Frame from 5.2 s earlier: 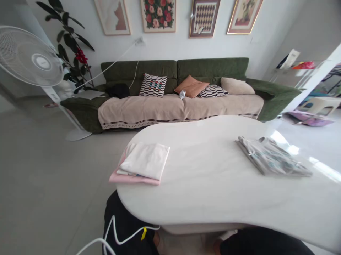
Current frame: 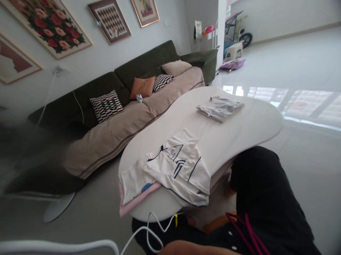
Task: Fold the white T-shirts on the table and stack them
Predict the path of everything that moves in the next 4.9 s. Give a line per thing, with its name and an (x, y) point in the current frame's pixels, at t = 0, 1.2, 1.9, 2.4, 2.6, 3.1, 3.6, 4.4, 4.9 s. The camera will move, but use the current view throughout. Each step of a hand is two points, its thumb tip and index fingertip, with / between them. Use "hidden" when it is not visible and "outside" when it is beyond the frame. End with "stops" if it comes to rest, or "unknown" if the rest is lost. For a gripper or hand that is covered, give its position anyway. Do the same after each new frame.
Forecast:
white T-shirt with navy trim and number 7: (180, 166) (179, 165) (180, 133) (170, 105) (173, 107) (191, 151) stops

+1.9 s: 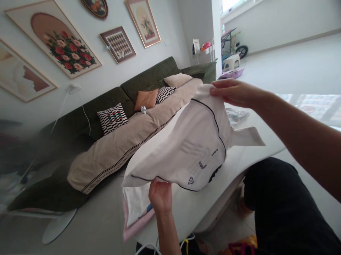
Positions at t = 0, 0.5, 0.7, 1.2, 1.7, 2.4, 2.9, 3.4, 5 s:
white T-shirt with navy trim and number 7: (186, 145) (175, 117) (178, 119) (199, 163) (199, 164) stops
left hand: (154, 174)/(162, 169) (139, 133)/(139, 132) (144, 139)/(143, 137) (179, 183)/(179, 184) (163, 157)/(159, 158) unknown
right hand: (208, 93)/(203, 98) (209, 65)/(204, 66) (217, 77)/(212, 81) (227, 152)/(228, 150) (184, 194)/(183, 186) (201, 163)/(199, 153) (185, 184)/(185, 177) (181, 183)/(181, 179) (205, 192)/(203, 190)

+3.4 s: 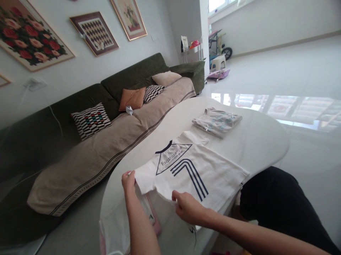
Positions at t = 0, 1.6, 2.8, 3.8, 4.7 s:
left hand: (130, 166)/(129, 166) (151, 156)/(147, 155) (206, 161)/(202, 154) (169, 154)/(169, 153) (177, 154)/(172, 150)
right hand: (174, 207)/(173, 202) (204, 220)/(200, 213) unknown

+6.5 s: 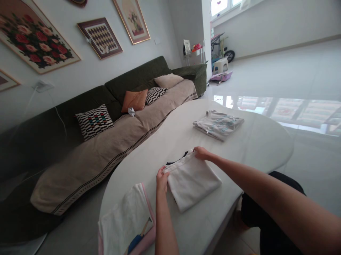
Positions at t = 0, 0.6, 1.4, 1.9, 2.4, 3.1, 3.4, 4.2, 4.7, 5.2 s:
white T-shirt with navy trim and number 7: (192, 181) (191, 176) (194, 179) (199, 173) (204, 169) (211, 160) (216, 133) (223, 118) (231, 123) (231, 123)
left hand: (167, 166)/(167, 165) (164, 165)/(162, 164) (178, 180)/(177, 176) (183, 182)/(180, 178) (210, 171)/(208, 165) (190, 160)/(190, 159) (200, 141)/(198, 138) (182, 153)/(179, 151) (147, 192)/(142, 190) (141, 186)/(138, 185)
right hand: (190, 156)/(190, 153) (188, 154)/(189, 152) (202, 166)/(201, 164) (197, 191)/(196, 187) (209, 160)/(206, 153) (210, 148)/(210, 148) (215, 121)/(215, 120) (214, 138)/(212, 132) (190, 167)/(189, 164) unknown

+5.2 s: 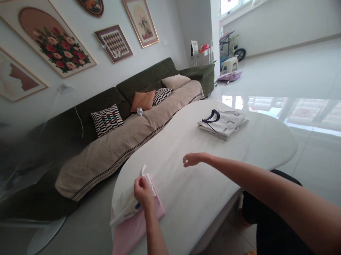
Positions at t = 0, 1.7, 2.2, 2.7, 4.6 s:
white T-shirt with blue print: (131, 204) (173, 140) (190, 165) (197, 177) (205, 165)
left hand: (148, 176)/(146, 175) (160, 160)/(160, 159) (181, 175)/(178, 169) (173, 175)/(172, 173) unknown

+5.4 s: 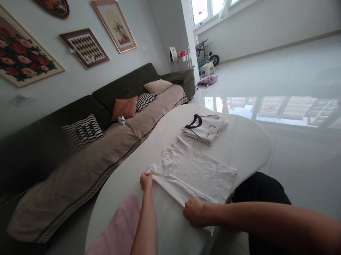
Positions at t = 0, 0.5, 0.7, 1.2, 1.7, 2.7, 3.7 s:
white T-shirt with blue print: (192, 178) (188, 191) (189, 190) (189, 192) (181, 201) (179, 202) (186, 201)
left hand: (149, 170)/(147, 171) (159, 167)/(154, 163) (170, 169)/(166, 164) (171, 168)/(167, 163) (156, 165)/(158, 165) (150, 169)/(147, 167) (174, 218)/(175, 217)
right hand: (189, 226)/(189, 221) (183, 170)/(183, 165) (193, 152)/(194, 147) (190, 147)/(192, 146) (163, 185)/(161, 179) (201, 228)/(202, 219) (198, 208)/(199, 205)

